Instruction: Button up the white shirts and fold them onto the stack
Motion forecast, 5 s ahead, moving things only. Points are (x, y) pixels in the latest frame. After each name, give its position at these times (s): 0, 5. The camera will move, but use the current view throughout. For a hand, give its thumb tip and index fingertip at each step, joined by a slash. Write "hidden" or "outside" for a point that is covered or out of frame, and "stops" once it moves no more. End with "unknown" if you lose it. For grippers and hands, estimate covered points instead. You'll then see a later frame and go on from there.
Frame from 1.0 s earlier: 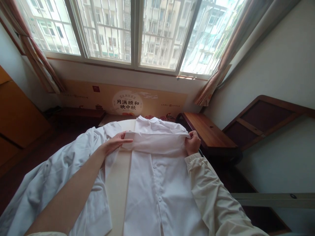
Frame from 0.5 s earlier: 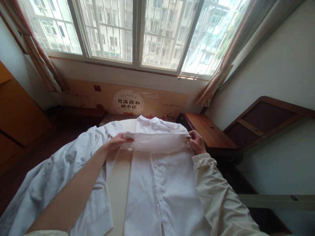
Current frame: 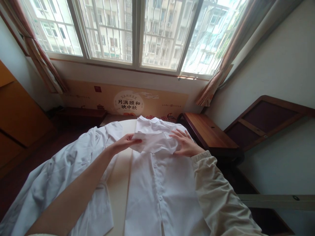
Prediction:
white button-up shirt: (157, 172) (153, 166)
left hand: (142, 141)/(145, 140) (128, 137)/(129, 131)

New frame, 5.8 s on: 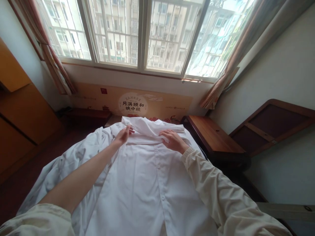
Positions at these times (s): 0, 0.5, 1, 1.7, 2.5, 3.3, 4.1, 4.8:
left hand: (129, 125)/(133, 131) (132, 125)/(124, 122) (123, 122)/(120, 122) (124, 138)/(123, 135) (139, 138)/(135, 134) unknown
right hand: (163, 140)/(158, 137) (179, 129)/(178, 128) (182, 123)/(185, 125) (181, 119)/(184, 123) (181, 125)/(183, 124) (179, 123)/(183, 123) (185, 135)/(186, 136) (186, 137)/(186, 136)

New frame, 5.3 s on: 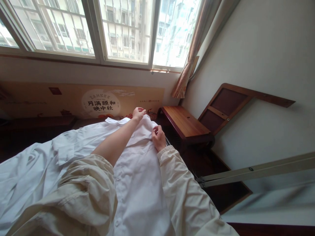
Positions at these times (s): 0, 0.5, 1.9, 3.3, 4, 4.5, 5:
white button-up shirt: (125, 174) (122, 174) (121, 177) (118, 179) (120, 177) stops
left hand: (146, 111)/(144, 110) (147, 128)/(149, 123) (70, 144)/(67, 144) (71, 157)/(61, 150) (64, 155)/(53, 143) (64, 153)/(54, 140) (62, 159)/(59, 148)
right hand: (154, 132)/(153, 130) (150, 134)/(151, 134) (131, 143)/(134, 134) (111, 151)/(106, 143) (125, 146)/(129, 133) (154, 137)/(154, 129) (158, 136)/(154, 132)

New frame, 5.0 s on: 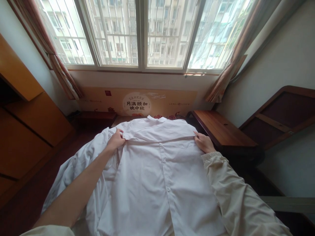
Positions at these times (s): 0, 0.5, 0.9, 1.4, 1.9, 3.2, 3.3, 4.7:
left hand: (125, 140)/(123, 132) (127, 127)/(126, 129) (127, 130)/(123, 127) (131, 128)/(128, 123) (148, 137)/(150, 132) (135, 129)/(129, 125) (134, 130)/(127, 127) (154, 140)/(154, 132)
right hand: (196, 136)/(192, 132) (189, 130)/(191, 133) (191, 131)/(192, 132) (168, 136)/(169, 128) (168, 137)/(167, 130) (168, 133)/(173, 126) (168, 133)/(173, 126) unknown

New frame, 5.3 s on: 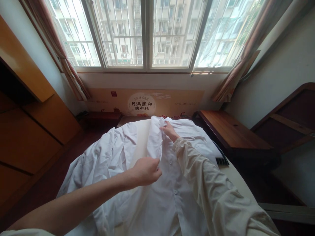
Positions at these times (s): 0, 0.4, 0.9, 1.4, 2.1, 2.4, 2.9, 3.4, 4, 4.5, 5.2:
white button-up shirt: (170, 165) (171, 167) (172, 166) (172, 166) (172, 163) (171, 163) (169, 155) (171, 155) (170, 157) (172, 157) (176, 159)
left hand: (159, 171)/(155, 172) (159, 211)/(154, 207) (174, 220)/(163, 221) (161, 149)/(159, 149) (162, 140)/(159, 132) (162, 140)/(159, 132) (162, 140)/(159, 132) (162, 126)/(158, 120) (155, 123)/(153, 118) (157, 124)/(157, 120) (161, 137)/(160, 135)
right hand: (160, 128)/(162, 122) (161, 132)/(162, 124) (162, 132)/(159, 125) (165, 129)/(163, 124) (165, 126)/(162, 123) (164, 124)/(159, 122) (161, 117)/(160, 112) (160, 114)/(160, 115) (157, 123)/(156, 125) (157, 138)/(156, 130) (160, 171)/(155, 156)

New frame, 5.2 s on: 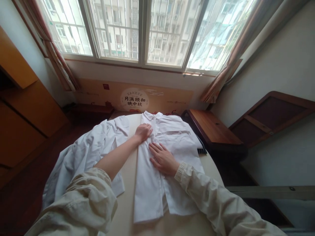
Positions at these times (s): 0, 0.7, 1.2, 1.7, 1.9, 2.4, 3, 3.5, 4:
white button-up shirt: (165, 149) (164, 152) (164, 153) (166, 156) (165, 154) (166, 156) (166, 156) (164, 154) (162, 153)
left hand: (152, 130)/(151, 128) (145, 141)/(140, 134) (141, 138)/(140, 135) (155, 152)/(154, 140) (155, 154)/(155, 141) (153, 151)/(155, 140) (153, 151)/(155, 140) (144, 132)/(140, 129) (144, 124)/(142, 126)
right hand: (150, 159)/(147, 146) (150, 164)/(150, 149) (151, 185)/(148, 165) (152, 215)/(144, 188) (152, 188)/(147, 170) (140, 235)/(126, 211) (136, 225)/(126, 198) (179, 134)/(181, 129) (181, 127)/(182, 127)

